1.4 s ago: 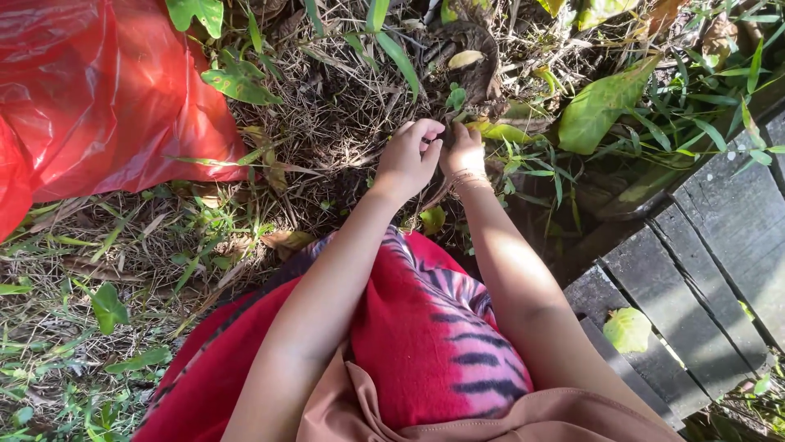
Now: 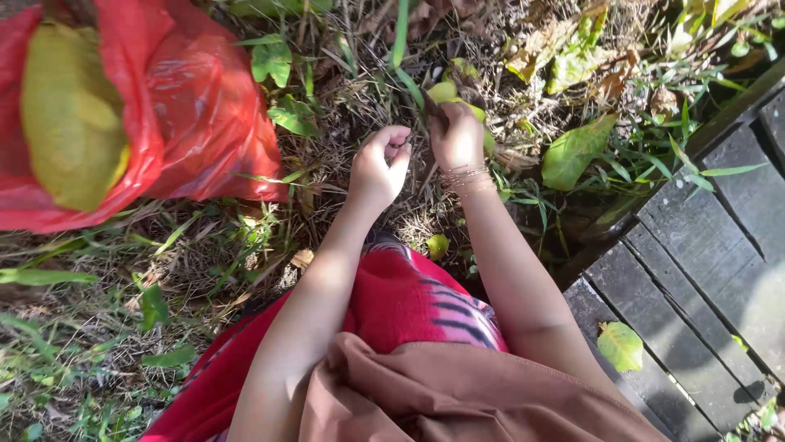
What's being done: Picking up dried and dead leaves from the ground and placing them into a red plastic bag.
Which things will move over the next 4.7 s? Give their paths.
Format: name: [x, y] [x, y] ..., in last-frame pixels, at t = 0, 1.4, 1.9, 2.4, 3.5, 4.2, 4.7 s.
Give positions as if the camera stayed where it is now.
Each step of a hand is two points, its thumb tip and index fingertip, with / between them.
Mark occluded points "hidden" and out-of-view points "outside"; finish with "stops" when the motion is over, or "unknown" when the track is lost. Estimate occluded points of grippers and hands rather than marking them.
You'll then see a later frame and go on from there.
red plastic bag: [135, 117] [143, 122] [132, 94] outside outside outside hidden
bunch of yellow-green and brown leaves: [451, 101] outside outside hidden hidden hidden hidden
left hand: [409, 148]/[409, 133] outside outside unknown
right hand: [431, 120]/[437, 113] outside outside unknown

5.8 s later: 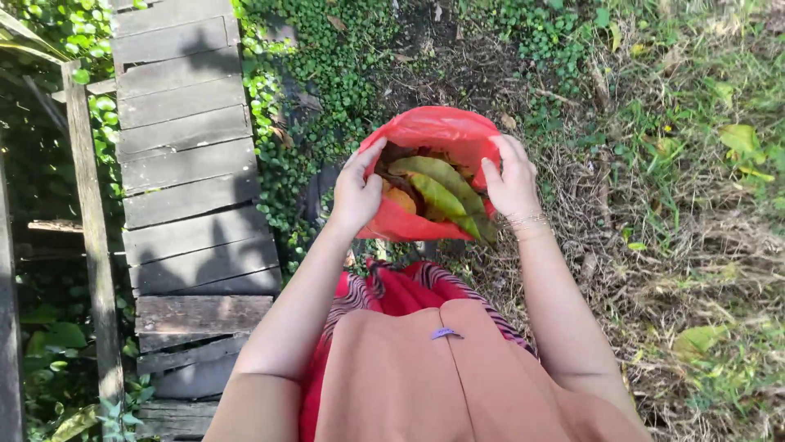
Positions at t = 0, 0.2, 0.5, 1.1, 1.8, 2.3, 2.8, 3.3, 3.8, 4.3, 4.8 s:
red plastic bag: [429, 174] [407, 133] [350, 85] outside outside outside outside outside outside outside outside
left hand: [372, 180]/[386, 141] [358, 132]/[367, 89] [335, 61]/[332, 25] outside outside outside outside outside outside outside [315, 7]/[298, 4]
right hand: [486, 162]/[490, 138] [458, 118]/[461, 91] [421, 66]/[414, 53] outside outside outside outside outside outside outside outside

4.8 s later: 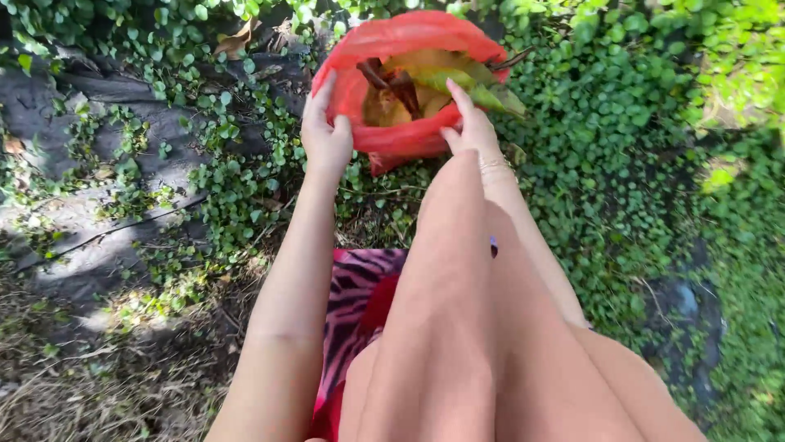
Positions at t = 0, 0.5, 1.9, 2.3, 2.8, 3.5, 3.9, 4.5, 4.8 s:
red plastic bag: [407, 88] [369, 109] [386, 157] [399, 148] [404, 114] [399, 126] [399, 126] [412, 125] [383, 110]
left hand: [336, 120]/[331, 72] [303, 111]/[289, 77] [324, 139]/[304, 124] [350, 124]/[344, 98] [378, 107]/[362, 71] [370, 120]/[368, 92] [365, 131]/[361, 110] [363, 131]/[362, 108] [317, 106]/[317, 84]
right hand: [450, 136]/[450, 86] [430, 121]/[420, 111] [386, 159]/[385, 148] [395, 150]/[395, 137] [403, 129]/[412, 97] [391, 127]/[390, 110] [380, 136]/[377, 118] [377, 129]/[368, 110] [380, 128]/[384, 103]

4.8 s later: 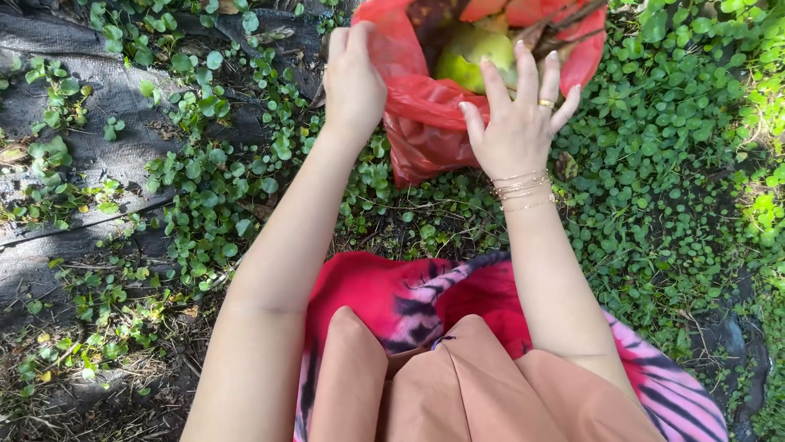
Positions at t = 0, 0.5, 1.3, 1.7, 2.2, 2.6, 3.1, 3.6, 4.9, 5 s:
large gray-brown dried leaf: [334, 77] [334, 77] [334, 77] [334, 77] [334, 77] [306, 73] [307, 35] [491, 9] [498, 46] [498, 46]
left hand: [368, 65]/[374, 29] [413, 91]/[393, 48] [421, 93]/[404, 51] [327, 111]/[317, 92] [306, 136]/[300, 119] [296, 130]/[284, 110] [290, 99]/[275, 67] [383, 86]/[368, 47] [539, 168]/[542, 156] [539, 169]/[541, 157]
right hand: [465, 103]/[483, 62] [429, 95]/[444, 53] [436, 90]/[438, 73] [364, 118]/[357, 103] [334, 113]/[335, 90] [317, 109]/[315, 86] [335, 91]/[323, 51] [512, 55]/[522, 16] [529, 169]/[529, 156] [521, 173]/[522, 157]

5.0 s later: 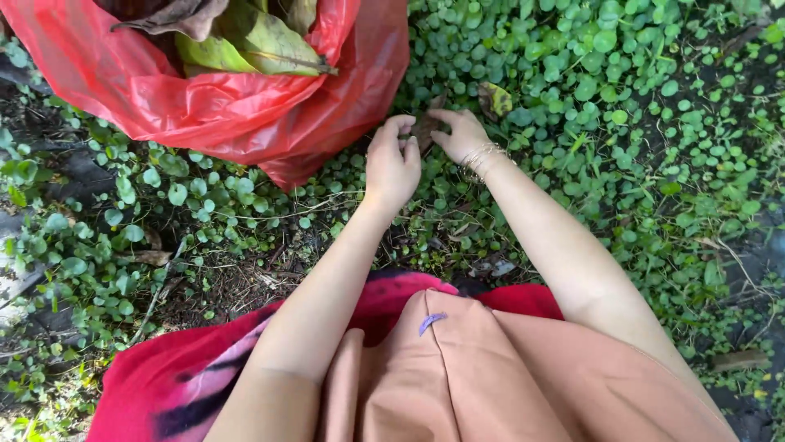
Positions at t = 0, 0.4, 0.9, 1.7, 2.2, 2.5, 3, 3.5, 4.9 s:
small brown dried leaf: [427, 125] [425, 110] [449, 34] [216, 26] [227, 27] stops
small yellow-brown spotted leaf: [494, 99] [494, 99] [494, 99] [494, 99] [494, 99] [489, 104] [483, 108] [477, 13] hidden
left hand: [413, 139]/[413, 122] [416, 125]/[416, 104] [352, 91]/[345, 62] [166, 75]/[125, 41] [410, 109]/[407, 80] [451, 126]/[455, 103] [453, 114]/[455, 96] [433, 99]/[434, 71] [501, 137]/[506, 113]
right hand: [432, 133]/[430, 111] [428, 133]/[423, 116] [468, 64]/[460, 27] [256, 39]/outside [498, 69]/[492, 58] [503, 115]/[498, 107] [485, 126]/[484, 122] [476, 43]/[468, 38] unknown

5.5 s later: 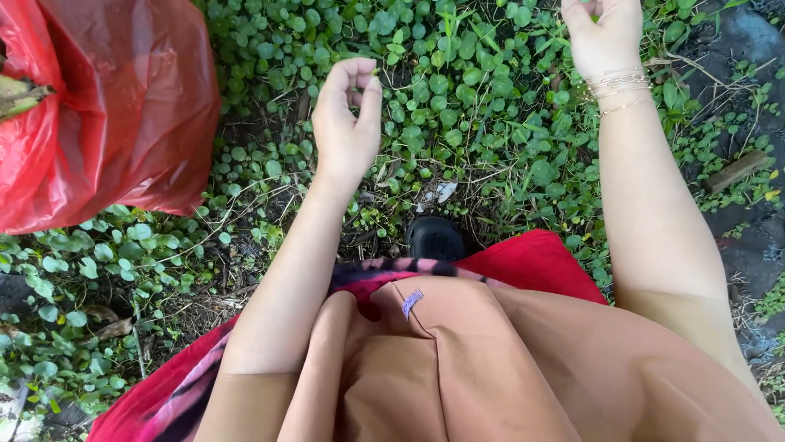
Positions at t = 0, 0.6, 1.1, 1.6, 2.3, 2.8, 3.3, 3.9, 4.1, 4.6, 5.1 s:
red plastic bag: [98, 117] [98, 117] [98, 117] [98, 117] [98, 117] [98, 117] [98, 117] [98, 117] [98, 117] [98, 117] [52, 53]
long dark brown dead leaf: hidden [557, 74] [557, 74] [557, 74] [553, 80] [555, 76] [559, 64] outside outside outside outside
left hand: [374, 87]/[373, 67] [478, 97]/[481, 80] [501, 100]/[504, 84] [507, 100]/[511, 83] [523, 106]/[528, 91] [521, 105]/[525, 89] [491, 114]/[495, 91] [330, 106]/[327, 74] [156, 85]/[135, 42] outside outside
right hand: [570, 3]/[567, 2] [567, 99]/[562, 102] [556, 104]/[566, 98] [552, 108]/[563, 108] [550, 114]/[552, 118] [553, 108]/[557, 112] [554, 87]/[557, 102] [433, 20]/[437, 24] outside outside outside

